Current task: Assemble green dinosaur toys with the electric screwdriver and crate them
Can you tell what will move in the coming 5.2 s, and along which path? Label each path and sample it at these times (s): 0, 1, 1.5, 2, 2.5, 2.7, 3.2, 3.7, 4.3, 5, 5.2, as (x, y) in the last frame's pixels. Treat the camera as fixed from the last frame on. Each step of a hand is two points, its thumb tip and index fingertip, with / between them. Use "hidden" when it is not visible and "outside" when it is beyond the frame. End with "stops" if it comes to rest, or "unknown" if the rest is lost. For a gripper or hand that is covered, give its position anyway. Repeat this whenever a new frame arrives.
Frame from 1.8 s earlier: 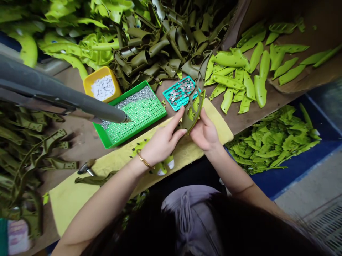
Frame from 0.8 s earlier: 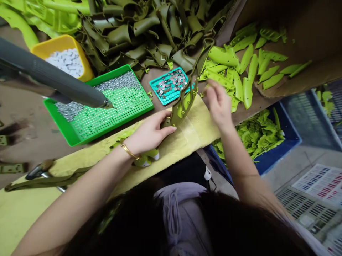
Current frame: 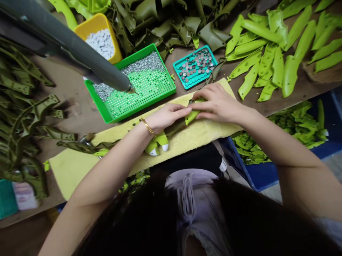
green dinosaur toy bow: (156, 139) (156, 140) (156, 138) (159, 136) (141, 131) (141, 131) (137, 129) (132, 133) (133, 142) (127, 137) (128, 138)
lime green curved cover piece: (193, 114) (206, 112) (209, 108) (218, 99) (196, 121) (186, 129) (191, 122) (182, 119) (157, 138) (151, 119) (153, 118)
gray electric screwdriver: (69, 48) (69, 48) (69, 48) (69, 48) (69, 48) (69, 48) (69, 48) (69, 48) outside (144, 17) (131, 3)
green perforated screw tray: (132, 84) (132, 84) (132, 84) (132, 84) (132, 84) (132, 84) (132, 84) (132, 84) (126, 88) (119, 85) (119, 85)
left hand: (196, 111)/(193, 115) (200, 128)/(192, 117) (218, 113)/(202, 111) (205, 114)/(195, 115) (190, 128)/(184, 118) (180, 138)/(176, 124) (183, 135)/(181, 120) (186, 133)/(175, 128) (113, 95)/(116, 93) (161, 133)/(167, 121) (161, 133)/(166, 120)
right hand: (197, 116)/(188, 108) (213, 100)/(213, 110) (224, 90)/(218, 105) (190, 117)/(194, 125) (197, 60)/(178, 66) (147, 69)/(154, 81) (177, 129)/(189, 133) (174, 135)/(185, 134) (56, 64)/(77, 43) (118, 56)/(126, 53) (112, 42)/(119, 27)

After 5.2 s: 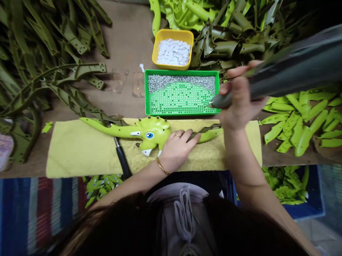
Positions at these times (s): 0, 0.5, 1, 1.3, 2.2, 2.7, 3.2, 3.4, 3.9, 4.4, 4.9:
lime green curved cover piece: (211, 134) (213, 135) (214, 131) (212, 132) (207, 131) (209, 132) (203, 132) (200, 131) (195, 139) (191, 139) (197, 133)
gray electric screwdriver: (281, 73) (296, 144) (282, 131) (286, 67) (280, 110) (285, 143) (263, 64) (254, 67) (257, 139) (245, 151) (250, 67)
left hand: (191, 144)/(199, 135) (192, 142)/(199, 134) (208, 138)/(208, 127) (199, 140)/(196, 132) (193, 143)/(191, 135) (188, 142)/(192, 136) (190, 140)/(189, 134) stops
right hand: (240, 79)/(243, 70) (255, 138)/(262, 127) (258, 122)/(260, 103) (241, 77)/(248, 69) (259, 106)/(275, 90) (244, 138)/(262, 130) (231, 67)/(236, 61) (215, 76)/(225, 70) (230, 140)/(248, 116) (209, 146)/(223, 127) (207, 79)/(210, 75)

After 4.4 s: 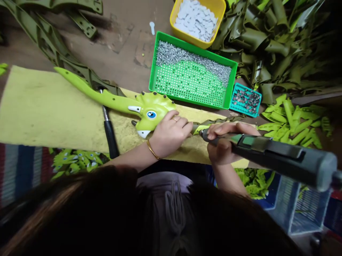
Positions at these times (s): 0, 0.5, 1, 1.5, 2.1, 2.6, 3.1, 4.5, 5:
green dinosaur toy bow: (155, 114) (154, 112) (154, 114) (155, 114) (155, 116) (155, 115) (161, 120) (166, 123) (170, 124)
lime green curved cover piece: (201, 129) (206, 128) (203, 130) (205, 131) (206, 129) (205, 130) (210, 134) hidden hidden
gray electric screwdriver: (270, 153) (284, 67) (284, 117) (291, 113) (278, 65) (272, 66) (292, 70) (247, 165) (270, 73)
left hand: (192, 130)/(190, 126) (191, 132)/(191, 126) (192, 132)/(192, 126) (192, 130)/(191, 125) (141, 126)/(132, 120) (148, 127)/(138, 123) (159, 135)/(144, 128) (161, 133)/(147, 131) (166, 138)/(152, 131)
right hand: (226, 141)/(249, 123) (234, 67)/(235, 65) (245, 114)/(270, 92) (235, 107)/(258, 87) (238, 62)/(246, 51) (236, 63)/(249, 54) (244, 76)/(259, 64) (189, 159)/(210, 137) (231, 69)/(241, 63)

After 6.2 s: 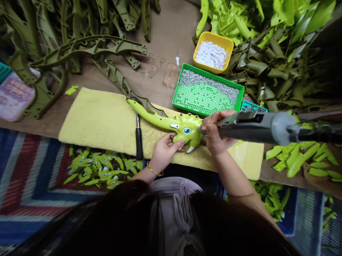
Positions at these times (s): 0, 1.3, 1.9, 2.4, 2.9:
gray electric screwdriver: (251, 127) (266, 90) (273, 101) (282, 115) (257, 89)
left hand: (187, 140)/(178, 135) (184, 147)/(176, 136) (192, 149)/(181, 135) (191, 152)/(180, 137) (171, 121)/(163, 117)
right hand: (206, 126)/(215, 114) (239, 87)/(254, 79) unknown

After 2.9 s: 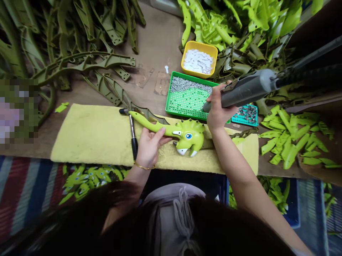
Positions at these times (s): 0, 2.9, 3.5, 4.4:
gray electric screwdriver: (243, 90) (224, 114) stops
phone in lilac case: (8, 119) (16, 122) (12, 126) (7, 127)
left hand: (166, 128)/(158, 125) (6, 149)/outside (9, 147)/outside (6, 145)/outside
right hand: (215, 91)/(221, 84) (213, 107)/(228, 104) (213, 106)/(230, 100) (213, 106)/(228, 100)

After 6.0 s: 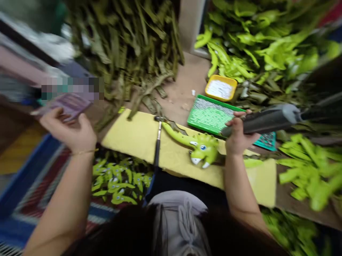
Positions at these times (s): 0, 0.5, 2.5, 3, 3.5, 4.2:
green dinosaur toy bow: (204, 149) (204, 149) (214, 151) (210, 154) (205, 150) (215, 154)
lime green curved cover piece: (252, 163) hidden hidden hidden hidden (245, 156)
gray electric screwdriver: (262, 121) (298, 127) (296, 145) (257, 137) (249, 118) (241, 101)
phone in lilac case: (68, 104) hidden hidden hidden (87, 103) (87, 103)
left hand: (95, 122)/(74, 113) (189, 148)/(185, 150) (196, 140)/(190, 141) (197, 140)/(192, 139) (195, 140)/(191, 139) (186, 133)/(182, 131)
right hand: (237, 119)/(247, 115) (264, 123)/(263, 118) (263, 142)/(277, 130) (222, 137)/(234, 121) unknown

